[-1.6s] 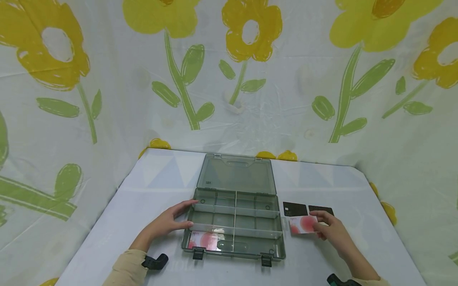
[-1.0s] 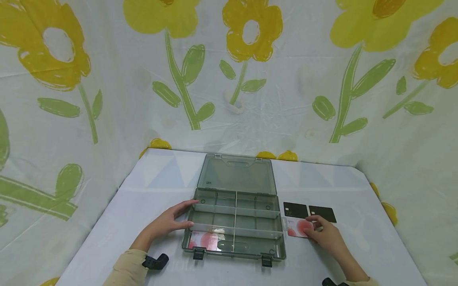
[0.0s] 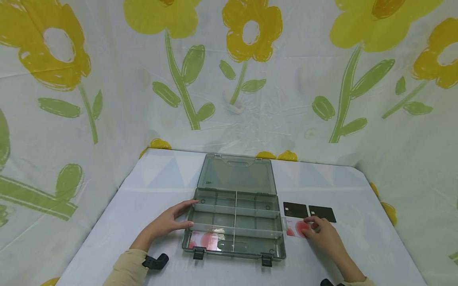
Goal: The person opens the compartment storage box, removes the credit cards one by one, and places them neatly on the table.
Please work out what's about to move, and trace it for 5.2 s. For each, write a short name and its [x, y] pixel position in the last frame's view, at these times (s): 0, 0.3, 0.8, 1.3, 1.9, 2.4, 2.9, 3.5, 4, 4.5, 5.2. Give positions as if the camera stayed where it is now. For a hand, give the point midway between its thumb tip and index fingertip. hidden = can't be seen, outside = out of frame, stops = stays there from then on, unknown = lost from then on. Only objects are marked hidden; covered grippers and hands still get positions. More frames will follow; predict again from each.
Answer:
right hand: [303, 228] [304, 228] [305, 226] [302, 221] [290, 217] [274, 217] [256, 220] [235, 225] [219, 230] [211, 237] [204, 245]

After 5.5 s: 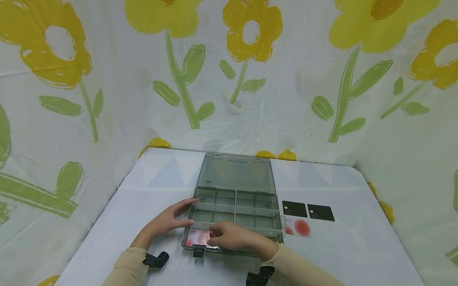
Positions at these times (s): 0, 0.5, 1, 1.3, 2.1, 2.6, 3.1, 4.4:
right hand: [205, 239] [206, 235] [208, 234] [209, 230] [205, 221] [202, 225] [198, 230] [205, 230]

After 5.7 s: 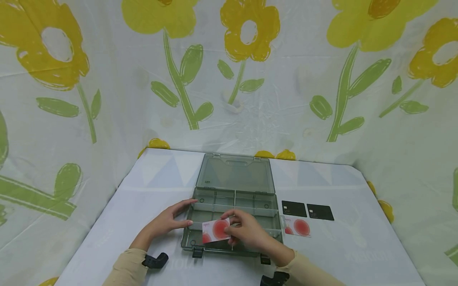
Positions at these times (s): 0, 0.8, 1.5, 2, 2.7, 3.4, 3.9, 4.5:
pink and white credit card: [216, 230] [235, 225] [258, 221] [275, 221] [300, 223] [319, 226] [325, 228] [325, 228]
right hand: [221, 225] [239, 220] [263, 216] [280, 214] [308, 217] [326, 221] [331, 223] [328, 226]

